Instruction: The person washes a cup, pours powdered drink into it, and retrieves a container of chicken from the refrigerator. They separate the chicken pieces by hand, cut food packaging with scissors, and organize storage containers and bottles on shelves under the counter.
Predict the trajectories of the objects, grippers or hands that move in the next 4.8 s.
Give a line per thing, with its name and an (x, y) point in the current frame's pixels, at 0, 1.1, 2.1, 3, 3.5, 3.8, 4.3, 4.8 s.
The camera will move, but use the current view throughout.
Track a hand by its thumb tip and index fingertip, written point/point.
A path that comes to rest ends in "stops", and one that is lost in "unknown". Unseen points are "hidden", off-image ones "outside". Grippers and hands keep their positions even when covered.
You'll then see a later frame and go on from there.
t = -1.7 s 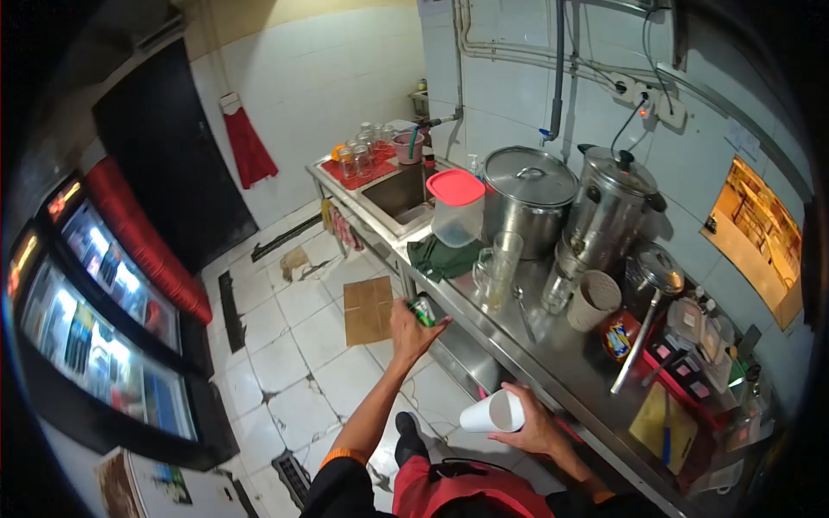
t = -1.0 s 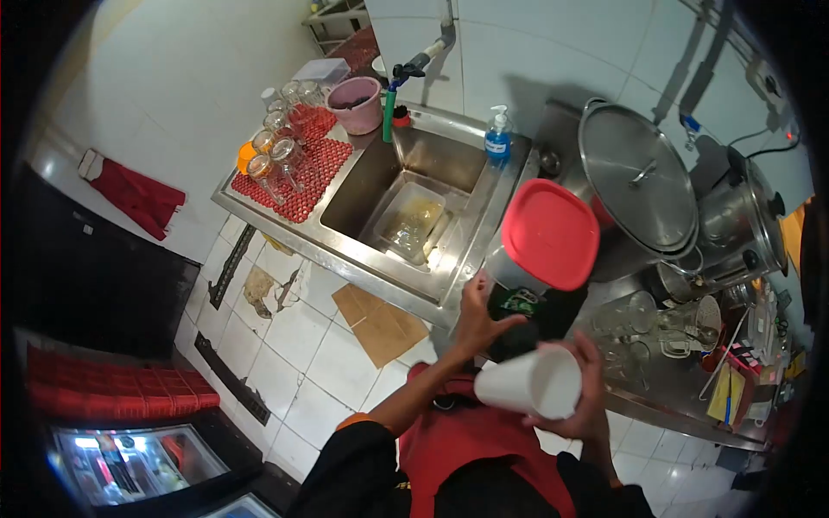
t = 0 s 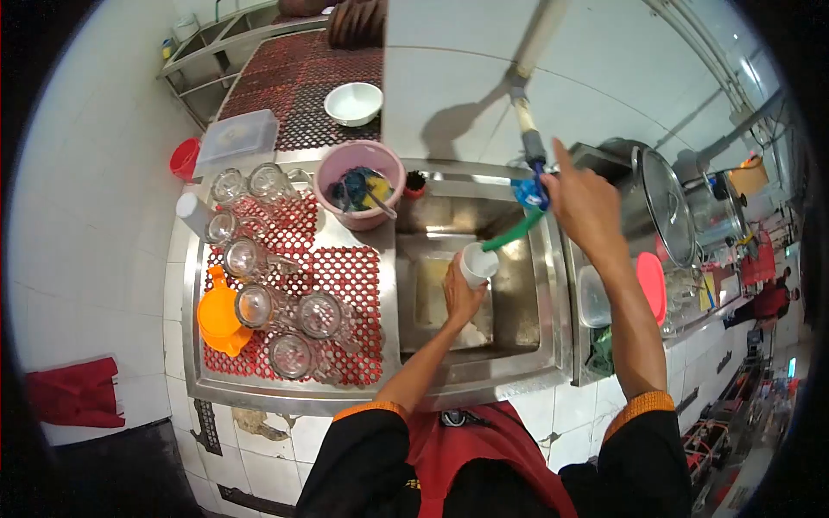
white plastic cup: (477, 265) (476, 284) (463, 278) (456, 274) (438, 258) (450, 271) (444, 269) (453, 281)
green scouring pad: (352, 189) (362, 186) hidden (471, 285) (386, 185) (368, 187) stops
left hand: (484, 281)/(461, 251) (474, 265)/(484, 272) (464, 297)/(455, 261) (437, 251)/(449, 253) (428, 259)/(448, 255) (432, 254)/(450, 257) (426, 249)/(443, 251) (440, 259)/(454, 263)
right hand: (549, 178)/(563, 145) (360, 171)/(365, 162) (454, 320)/(461, 298) (475, 280)/(476, 279) (439, 253)/(446, 225) (446, 287)/(447, 285) (433, 256)/(434, 250) (460, 271)/(458, 267)

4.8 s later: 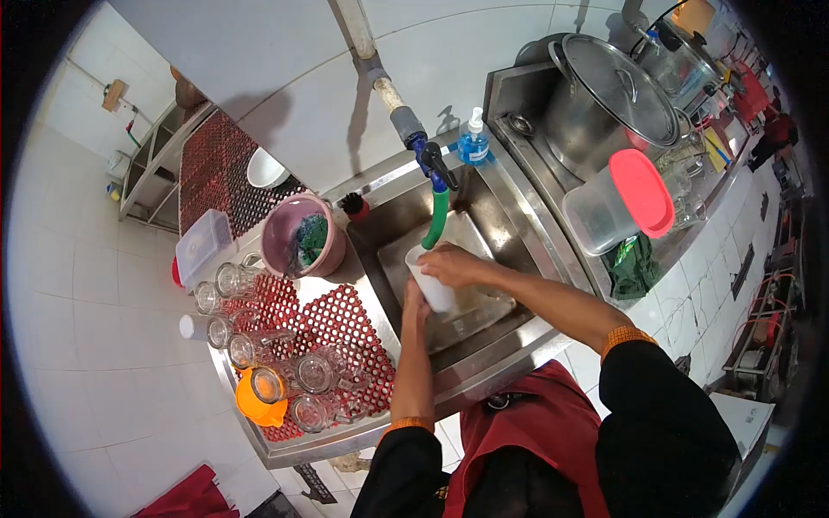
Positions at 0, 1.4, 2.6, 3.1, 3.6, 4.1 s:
white plastic cup: (431, 280) (417, 247) (442, 249) hidden hidden hidden
left hand: (414, 262)/(432, 257) (392, 237)/(419, 230) (414, 229)/(436, 228) (410, 234)/(406, 228) (464, 180)/(456, 154) (490, 156)/(431, 121)
right hand: (426, 272)/(423, 268) (416, 253)/(443, 213) (431, 268)/(446, 230) (413, 294)/(411, 250) (444, 346)/(422, 305) (442, 403)/(406, 358)

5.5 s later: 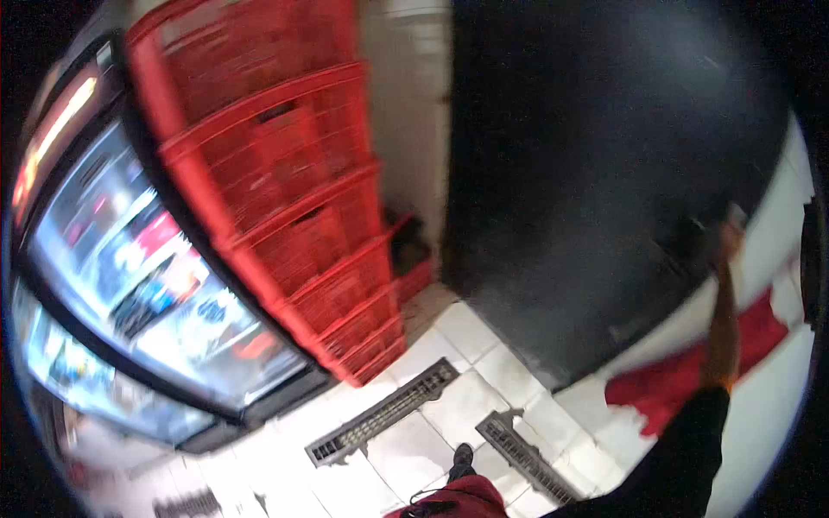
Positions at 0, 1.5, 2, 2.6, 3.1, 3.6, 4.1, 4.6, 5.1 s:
left hand: (257, 517)/(242, 513) outside unknown
right hand: (724, 209)/(721, 214) (232, 459)/(235, 458) unknown

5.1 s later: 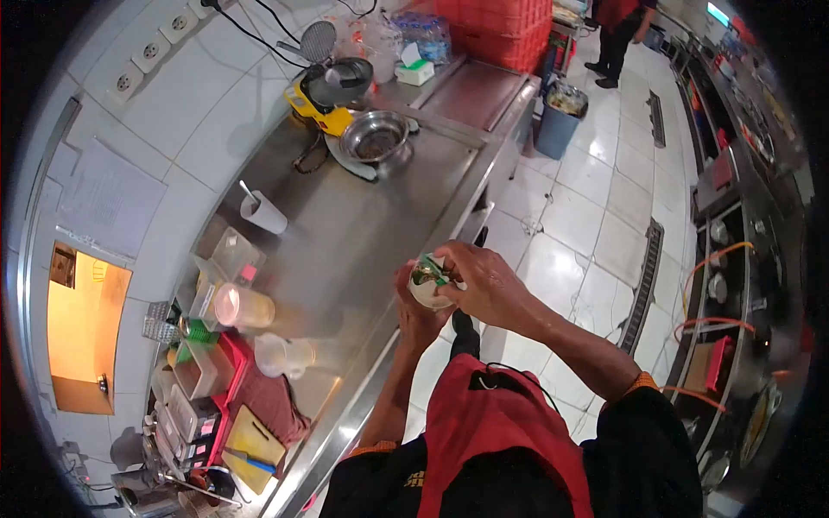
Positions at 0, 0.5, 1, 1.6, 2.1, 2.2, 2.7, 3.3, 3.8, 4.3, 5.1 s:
white plastic cup: (431, 284) (403, 185) (388, 197) (388, 199) (404, 178) (402, 179) (403, 178) (423, 160) (565, 114) (625, 95) (668, 64)
green drink powder sachet: (434, 271) (399, 178) (393, 178) (399, 171) (396, 162) (395, 162) (396, 163) (421, 174) (561, 109) (624, 94) (668, 63)
left hand: (459, 298)/(414, 265) (420, 187)/(386, 176) (406, 189)/(380, 180) (403, 201)/(383, 194) (423, 180)/(386, 167) (422, 180)/(385, 167) (421, 182)/(386, 165) (452, 166)/(409, 147) (575, 131)/(557, 93) (631, 109)/(622, 82) (671, 71)/(667, 57)
right hand: (444, 288)/(440, 255) (413, 183)/(415, 179) (403, 178)/(404, 176) (419, 172)/(414, 165) (420, 161)/(415, 154) (419, 162)/(415, 156) (411, 167)/(411, 159) (437, 175)/(435, 168) (568, 123)/(570, 121) (627, 103)/(628, 103) (668, 66)/(668, 66)

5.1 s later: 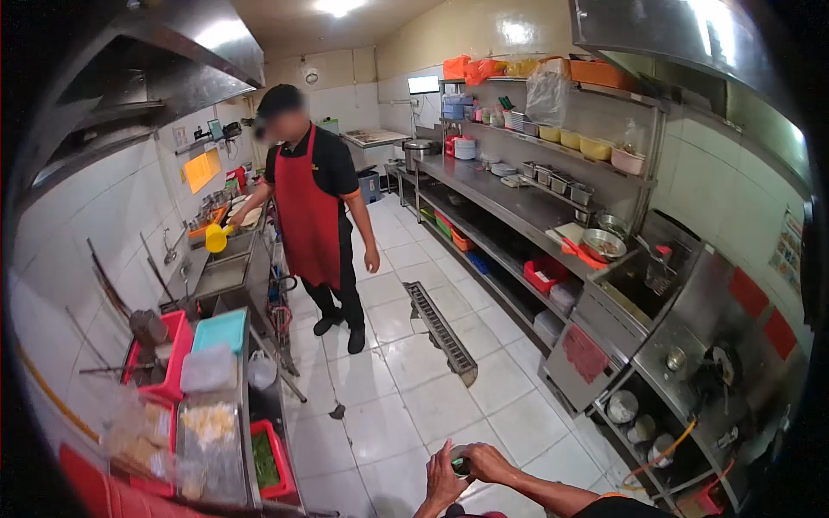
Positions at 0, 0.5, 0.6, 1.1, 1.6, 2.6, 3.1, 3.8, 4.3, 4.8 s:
white plastic cup: (460, 462) (441, 290) (438, 264) (422, 208) (426, 185) (418, 217) (459, 308) (570, 486) hidden hidden
green drink powder sachet: (459, 464) hidden hidden hidden hidden (410, 205) (372, 335) outside hidden hidden
left hand: (477, 475)/(448, 442) (447, 294)/(430, 267) (442, 264)/(430, 242) (429, 207)/(416, 194) (431, 182)/(421, 173) (421, 208)/(412, 212) (445, 293)/(469, 304) (551, 491)/(602, 485) unknown
right hand: (463, 464)/(461, 459) (442, 288)/(440, 284) (442, 267)/(438, 264) (420, 205)/(420, 202) (423, 179)/(423, 178) (409, 207)/(409, 209) (376, 326)/(375, 330) outside/(346, 514) unknown

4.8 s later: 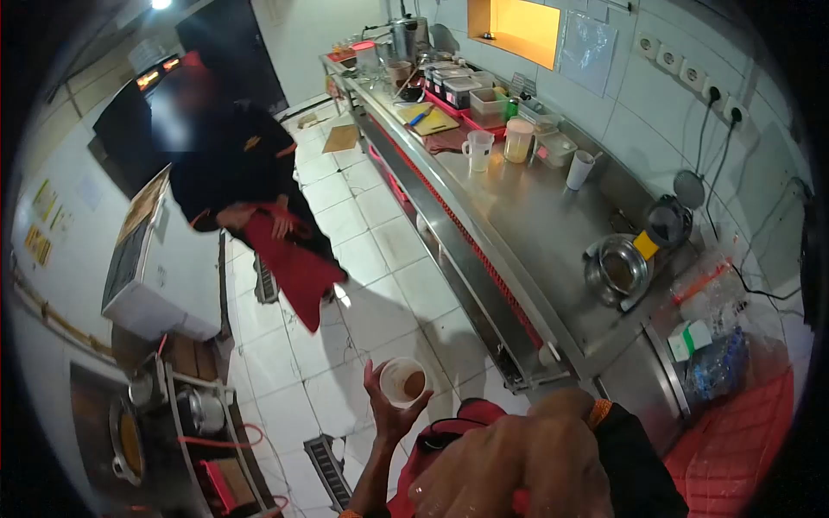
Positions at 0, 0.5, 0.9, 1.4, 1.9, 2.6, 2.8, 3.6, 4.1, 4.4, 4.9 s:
white plastic cup: (403, 383) (384, 163) (386, 90) (401, 80) stops
clear container lid with label: hidden (439, 68) (439, 68) (439, 68) (437, 60) (438, 53) (437, 52) (432, 54) (431, 50) (431, 57) (417, 50)
small metal ladle: hidden hidden (397, 62) (412, 69) (425, 74) (429, 55) (428, 57) (402, 63) (420, 65) (421, 73) (401, 63)
left hand: (431, 392)/(369, 362) (399, 144)/(363, 133) (389, 82)/(371, 73) (403, 69)/(401, 58) (420, 57)/(426, 52) (426, 47)/(432, 44) (426, 47)/(431, 44) (422, 56)/(426, 54) (423, 52)/(428, 50) (419, 63)/(427, 59) (374, 62)/(380, 57)
right hand: outside (390, 56)/(384, 64) (397, 58)/(397, 61) (419, 85)/(424, 85) (419, 76)/(422, 82) (431, 58)/(432, 61) (430, 59)/(431, 62) (397, 68)/(400, 67) (410, 75)/(414, 69) (418, 78)/(424, 72) (389, 72)/(401, 63)

